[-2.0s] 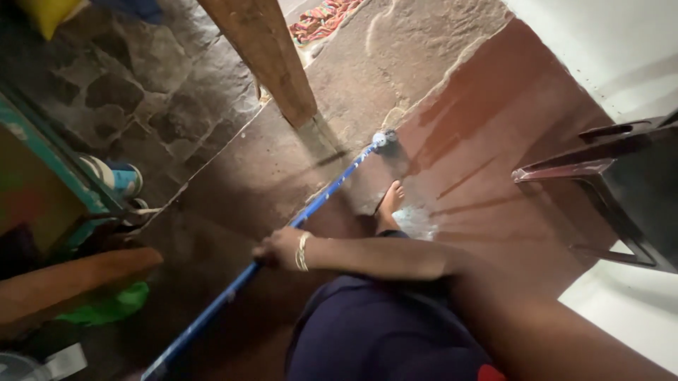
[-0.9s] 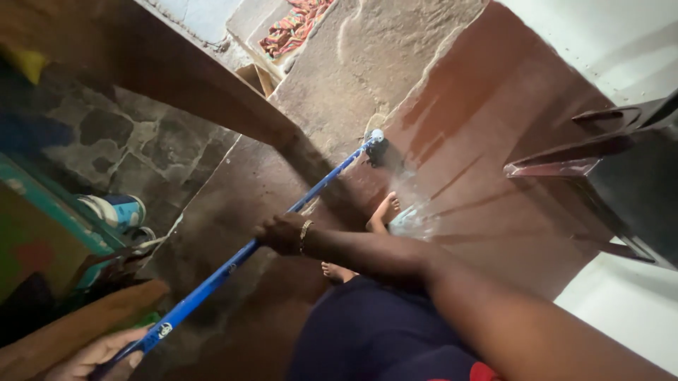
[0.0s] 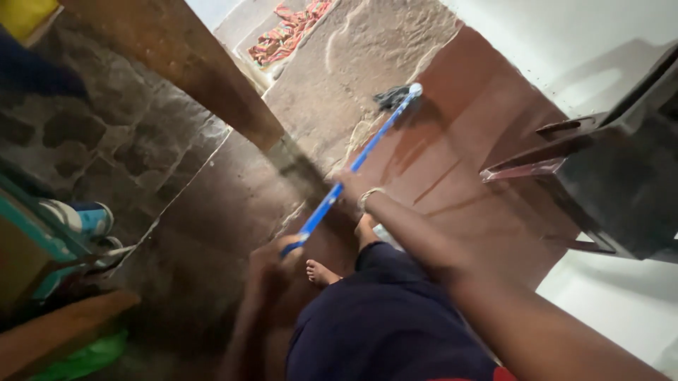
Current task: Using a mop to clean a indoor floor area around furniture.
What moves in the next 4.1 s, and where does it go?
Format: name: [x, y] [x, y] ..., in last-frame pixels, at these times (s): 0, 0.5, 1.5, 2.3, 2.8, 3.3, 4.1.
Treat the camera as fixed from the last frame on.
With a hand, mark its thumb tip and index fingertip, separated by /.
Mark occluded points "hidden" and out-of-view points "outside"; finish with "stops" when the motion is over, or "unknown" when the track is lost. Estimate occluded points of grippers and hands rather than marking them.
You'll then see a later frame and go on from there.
blue-handled string mop: [358, 163] [395, 150] [215, 346] [341, 196] [343, 206] [273, 313] [364, 244]
left hand: [297, 251]/[297, 237] [337, 239]/[338, 225] outside [250, 287]/[254, 274] [267, 332]/[271, 318] outside [272, 320]/[272, 311]
right hand: [341, 197]/[338, 177] [375, 190]/[374, 181] outside [326, 214]/[320, 209] [333, 233]/[326, 224] [240, 366]/[238, 353] [334, 251]/[337, 234]

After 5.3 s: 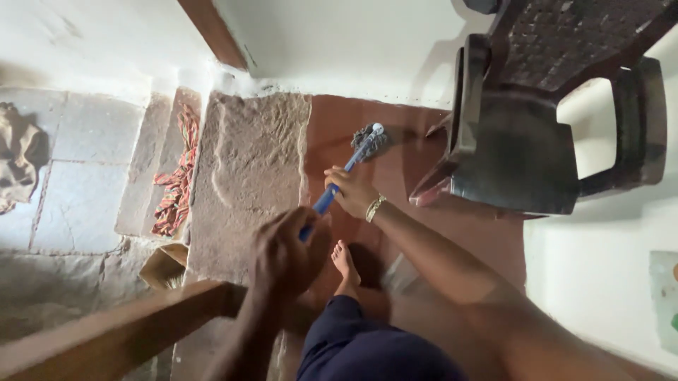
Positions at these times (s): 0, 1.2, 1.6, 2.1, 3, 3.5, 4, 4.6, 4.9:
blue-handled string mop: [349, 167] [368, 239] [346, 346] outside outside outside [391, 287] outside outside
left hand: [328, 220]/[316, 227] [346, 361]/[342, 340] outside outside outside outside [375, 342]/[371, 334] outside outside
right hand: [334, 192]/[329, 187] [354, 265]/[352, 258] [338, 370]/[332, 359] outside outside outside outside/[422, 368] outside outside

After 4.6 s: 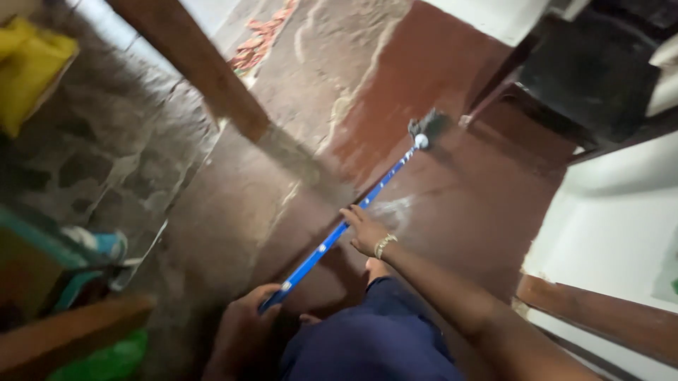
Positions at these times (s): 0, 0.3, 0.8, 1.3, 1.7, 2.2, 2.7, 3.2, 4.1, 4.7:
blue-handled string mop: [358, 208] [283, 279] [233, 306] [266, 216] [368, 107] [314, 188] [295, 227] [340, 203] [429, 281] [519, 342]
left hand: [277, 305]/[276, 288] outside outside [175, 293]/[173, 286] [335, 155]/[328, 151] [231, 283]/[233, 266] unknown
right hand: [352, 242]/[349, 208] [262, 318]/[264, 311] [213, 357]/[208, 337] [260, 249]/[259, 223] [349, 144]/[355, 123] [320, 225]/[311, 194] [264, 244]/[266, 238] [331, 202]/[335, 195] [411, 274]/[415, 265] [494, 317]/[499, 313]

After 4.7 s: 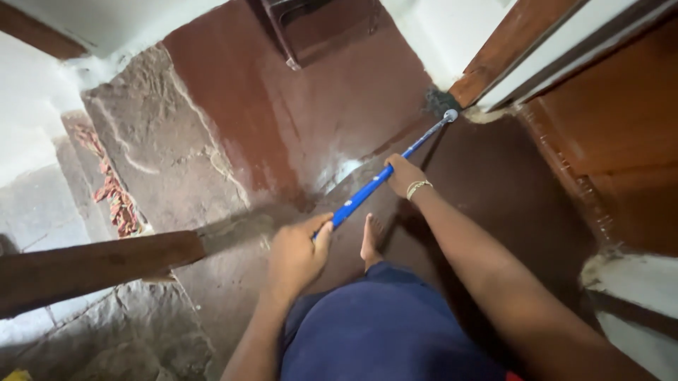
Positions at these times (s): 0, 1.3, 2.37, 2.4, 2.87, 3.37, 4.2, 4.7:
blue-handled string mop: [386, 173] [316, 176] [337, 136] [328, 143] [257, 198] [322, 107] [320, 116] [255, 217]
left hand: [326, 225]/[327, 216] [214, 282]/[227, 269] [278, 220]/[282, 205] [264, 232]/[267, 216] [125, 329]/[140, 309] [241, 180]/[250, 169] [256, 227]/[257, 211] unknown
right hand: [383, 172]/[383, 164] [306, 201]/[304, 187] [325, 166]/[320, 149] [317, 172]/[312, 157] [232, 229]/[231, 225] [310, 144]/[311, 123] [309, 155]/[303, 147] [236, 252]/[230, 247]

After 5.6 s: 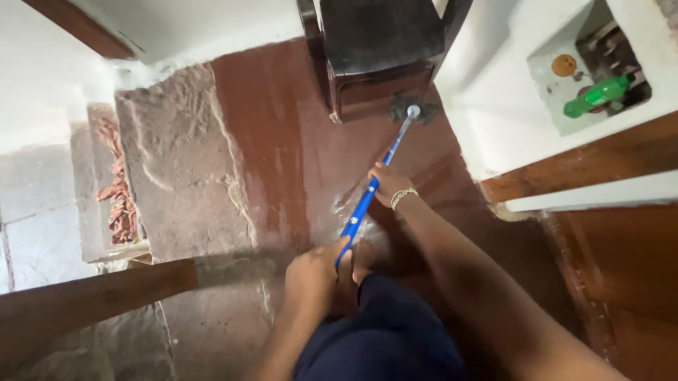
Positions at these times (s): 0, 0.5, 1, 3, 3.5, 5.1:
blue-handled string mop: [385, 163] [309, 257] [268, 310] [258, 311] [251, 136] [266, 321]
left hand: [344, 257]/[343, 241] outside unknown
right hand: [371, 184]/[370, 176] [298, 287]/[291, 285] [248, 349]/[247, 345] [256, 343]/[253, 343] [260, 152]/[249, 149] [266, 370]/[260, 366]

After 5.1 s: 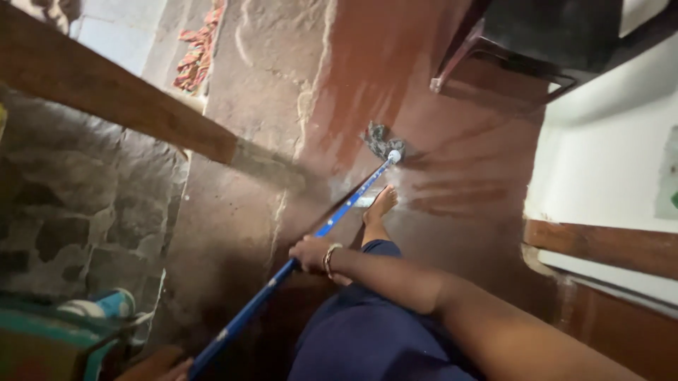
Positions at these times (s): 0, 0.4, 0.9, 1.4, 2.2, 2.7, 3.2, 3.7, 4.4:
blue-handled string mop: [321, 232] [434, 156] [541, 148] [408, 200] [500, 195] [621, 184] [466, 236] [317, 231] [489, 231]
left hand: [183, 364]/[181, 345] [328, 206]/[328, 196] [498, 201]/[495, 183] [313, 279]/[318, 259] [433, 239]/[432, 221] [533, 221]/[527, 205] [355, 306]/[364, 275] [87, 269]/[109, 253] [402, 202]/[393, 194]
right hand: [304, 270]/[299, 263] [388, 181]/[391, 170] [499, 165]/[500, 159] [368, 228]/[371, 215] [443, 211]/[458, 187] [512, 233]/[539, 213] [422, 248]/[442, 221] [277, 250]/[279, 242] [442, 224]/[441, 213]

